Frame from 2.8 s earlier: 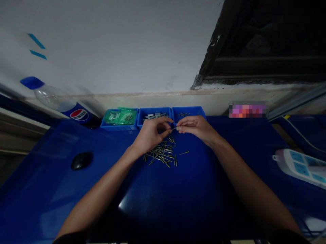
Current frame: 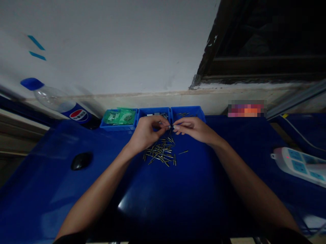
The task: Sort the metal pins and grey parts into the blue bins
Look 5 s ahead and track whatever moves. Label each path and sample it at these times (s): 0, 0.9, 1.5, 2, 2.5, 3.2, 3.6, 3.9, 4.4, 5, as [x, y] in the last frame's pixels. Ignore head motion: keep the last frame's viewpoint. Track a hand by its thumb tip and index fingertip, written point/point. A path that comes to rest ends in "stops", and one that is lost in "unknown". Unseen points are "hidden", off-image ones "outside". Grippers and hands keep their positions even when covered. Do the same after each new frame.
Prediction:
thin metal pin: [171, 127] [187, 121] hidden hidden hidden hidden hidden hidden hidden hidden
thin metal pin: hidden hidden hidden [171, 130] [177, 125] hidden hidden hidden hidden hidden
left hand: [168, 128]/[169, 127] [154, 138]/[160, 137] [157, 134]/[164, 134] [166, 131]/[170, 126] [165, 136]/[169, 132] [164, 135]/[171, 135] [161, 137]/[165, 140] [160, 135]/[161, 139] [164, 133]/[167, 135] [166, 133]/[170, 135]
right hand: [175, 129]/[172, 127] [187, 119]/[185, 117] [182, 122]/[181, 122] [175, 132]/[173, 129] [180, 125]/[180, 124] [184, 121]/[183, 121] [182, 123]/[181, 123] [182, 124]/[181, 123] [177, 128]/[176, 127] [172, 136]/[170, 132]

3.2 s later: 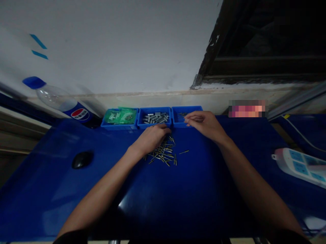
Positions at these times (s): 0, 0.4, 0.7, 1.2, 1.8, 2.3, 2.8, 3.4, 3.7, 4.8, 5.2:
thin metal pin: hidden hidden hidden [170, 132] [172, 133] [171, 130] [176, 124] hidden hidden hidden hidden
thin metal pin: hidden hidden hidden hidden hidden hidden [171, 133] [171, 133] [171, 127] [179, 117] hidden
left hand: [164, 134]/[171, 134] [162, 136]/[166, 139] [161, 135]/[162, 139] [165, 132]/[168, 134] [167, 132]/[171, 134] [168, 128]/[169, 128] [160, 133]/[166, 131] [156, 134]/[166, 132] [166, 129]/[173, 123] [165, 137]/[167, 141] [163, 136]/[172, 134]
right hand: [185, 120]/[184, 121] [183, 122]/[182, 122] [183, 123]/[181, 123] [178, 128]/[176, 127] [173, 135]/[171, 132] [172, 135]/[171, 130] [178, 124]/[179, 123] [179, 124]/[178, 123] [175, 130]/[173, 126] [181, 122]/[179, 119] [180, 124]/[178, 122]

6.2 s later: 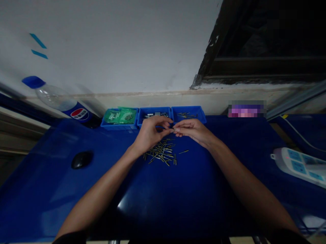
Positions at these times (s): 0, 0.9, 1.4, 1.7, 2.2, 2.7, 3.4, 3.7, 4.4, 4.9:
thin metal pin: [172, 129] [180, 117] hidden hidden hidden hidden hidden hidden hidden hidden
thin metal pin: hidden hidden hidden hidden hidden hidden [172, 131] [172, 128] [181, 116] hidden
left hand: [174, 129]/[173, 123] [166, 138]/[169, 142] [168, 133]/[177, 130] [174, 131]/[173, 130] [173, 132]/[170, 133] [165, 139]/[171, 141] [170, 131]/[173, 128] [169, 130]/[170, 126] [155, 136]/[162, 136] [153, 138]/[156, 142]
right hand: [175, 130]/[173, 128] [183, 120]/[181, 119] [181, 122]/[179, 122] [175, 130]/[173, 128] [176, 128]/[176, 126] [180, 122]/[179, 121] [178, 125]/[177, 124] [176, 129]/[176, 128] [185, 117]/[183, 116] [182, 119]/[180, 119]

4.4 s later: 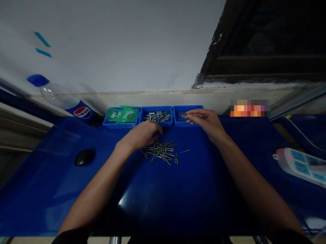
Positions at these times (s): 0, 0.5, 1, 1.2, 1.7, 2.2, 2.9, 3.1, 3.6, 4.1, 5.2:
thin metal pin: hidden hidden [165, 132] [171, 128] [173, 130] hidden hidden hidden hidden hidden hidden
thin metal pin: hidden hidden hidden hidden hidden hidden hidden [168, 132] [174, 127] hidden hidden
left hand: [156, 134]/[163, 135] [155, 136]/[158, 141] [162, 132]/[164, 134] [166, 130]/[167, 129] [171, 131]/[171, 131] unknown
right hand: [187, 116]/[185, 115] [184, 118]/[182, 117] [183, 121]/[180, 120] [179, 125]/[177, 124] [175, 130]/[174, 128] [185, 118]/[184, 115] [180, 123]/[179, 122] [177, 127]/[175, 125] [178, 125]/[178, 124] [185, 117]/[185, 115] [183, 122]/[182, 119]

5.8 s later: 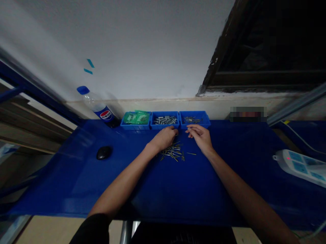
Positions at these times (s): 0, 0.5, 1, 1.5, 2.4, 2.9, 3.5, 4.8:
pile of metal pins: [174, 151] [174, 151] [174, 151] [183, 154] [179, 147] [179, 147] [179, 147] [172, 141]
left hand: [174, 135]/[178, 136] [176, 139]/[178, 139] [172, 135]/[171, 135] [181, 141]/[179, 133] [167, 140]/[173, 137] [176, 136]/[177, 133] [170, 141]/[173, 135] [164, 143]/[169, 137]
right hand: [188, 128]/[187, 127] [187, 132]/[185, 130] [184, 134]/[183, 131] [184, 131]/[178, 130] [189, 131]/[185, 135] [182, 138]/[181, 135] [186, 133]/[187, 123] [169, 145]/[173, 137]

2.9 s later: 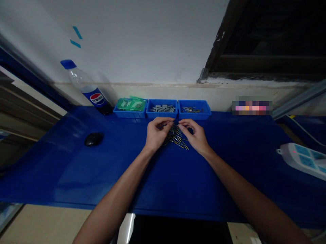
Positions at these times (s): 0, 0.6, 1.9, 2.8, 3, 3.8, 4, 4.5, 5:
pile of metal pins: [177, 136] [177, 136] [168, 129] [172, 128] stops
thin metal pin: hidden hidden hidden hidden hidden [175, 117] [185, 112] hidden hidden
left hand: [173, 123]/[174, 120] [167, 129]/[170, 123] [160, 133]/[165, 127] [148, 142]/[155, 135] [146, 137]/[156, 134] [171, 121]/[172, 117] [156, 131]/[159, 127] [152, 126]/[159, 124] [172, 121]/[172, 116]
right hand: [179, 126]/[179, 124] [184, 120]/[185, 111] [165, 134]/[169, 127] [177, 123]/[177, 123] [177, 123]/[177, 123] [179, 118]/[180, 116] [186, 114]/[188, 107] [185, 116]/[185, 113] [177, 121]/[177, 118]

